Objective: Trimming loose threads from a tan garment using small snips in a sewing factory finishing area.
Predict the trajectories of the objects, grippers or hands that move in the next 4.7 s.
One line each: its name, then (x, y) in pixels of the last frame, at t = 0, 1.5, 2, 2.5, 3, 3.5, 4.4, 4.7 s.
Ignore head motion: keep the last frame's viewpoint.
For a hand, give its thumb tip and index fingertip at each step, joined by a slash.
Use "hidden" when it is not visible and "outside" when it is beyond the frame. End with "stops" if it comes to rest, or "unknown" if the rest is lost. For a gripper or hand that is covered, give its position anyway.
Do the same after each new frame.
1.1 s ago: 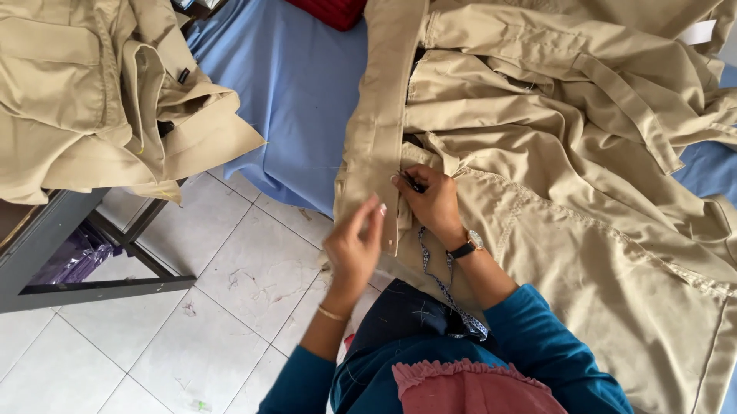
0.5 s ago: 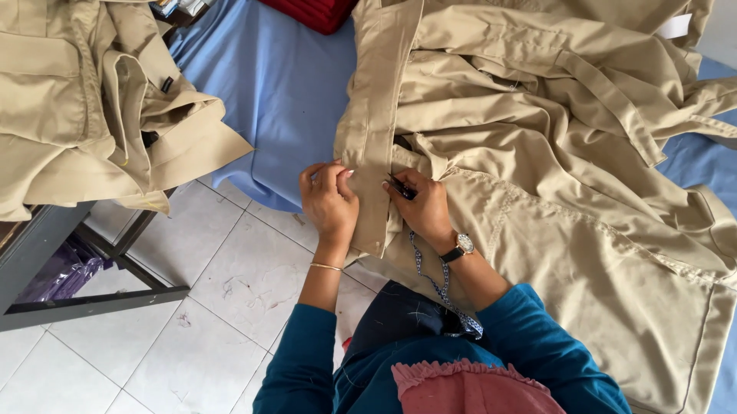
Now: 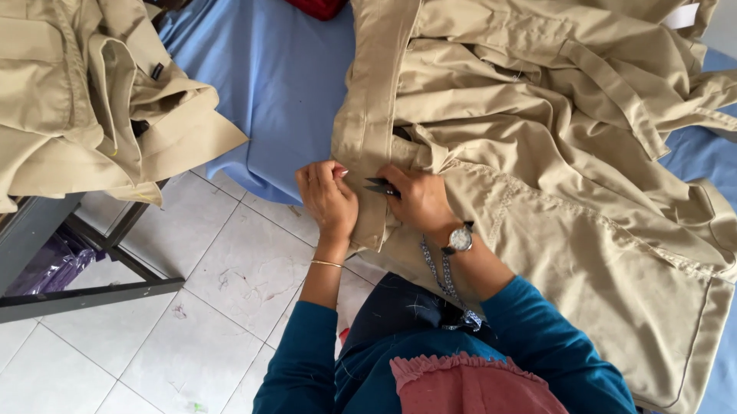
small black thread snips: (383, 186) (364, 162) (367, 162) (372, 161) (403, 206) (417, 250) (421, 310) (423, 289)
tan garment with long band: (524, 146) (507, 147) (510, 147) (513, 149) (510, 155) (511, 156) (518, 161) (521, 162)
left hand: (339, 166)/(341, 176) (348, 168)/(344, 182) (346, 169)/(343, 181) (342, 174)/(342, 186) (374, 249)/(385, 256) (371, 253)/(382, 257) (387, 248)/(395, 258) (383, 252)/(392, 264)
right hand: (383, 192)/(384, 174) (364, 170)/(372, 157) (364, 171)/(375, 156) (368, 167)/(381, 155) (379, 215)/(399, 220) (401, 248)/(388, 233) (398, 319)/(394, 314) (413, 270)/(400, 256)

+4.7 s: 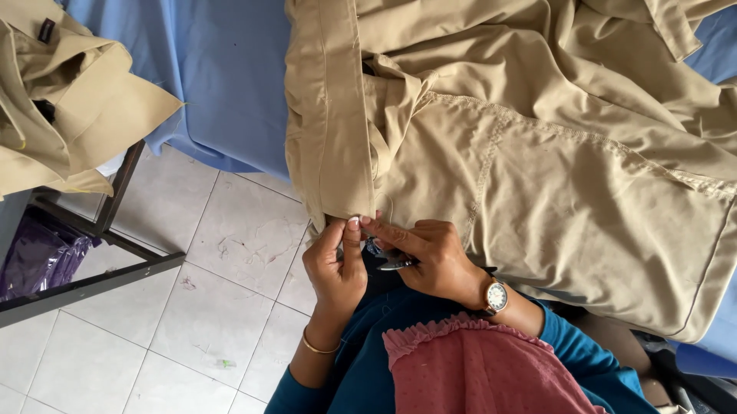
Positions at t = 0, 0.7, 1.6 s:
small black thread snips: (398, 262) (417, 248) (401, 196)
left hand: (352, 224)/(365, 233) (367, 218)/(376, 232) (336, 96)/(326, 93)
right hand: (386, 242)/(368, 229) (398, 231)/(403, 249) (379, 198)/(403, 214)

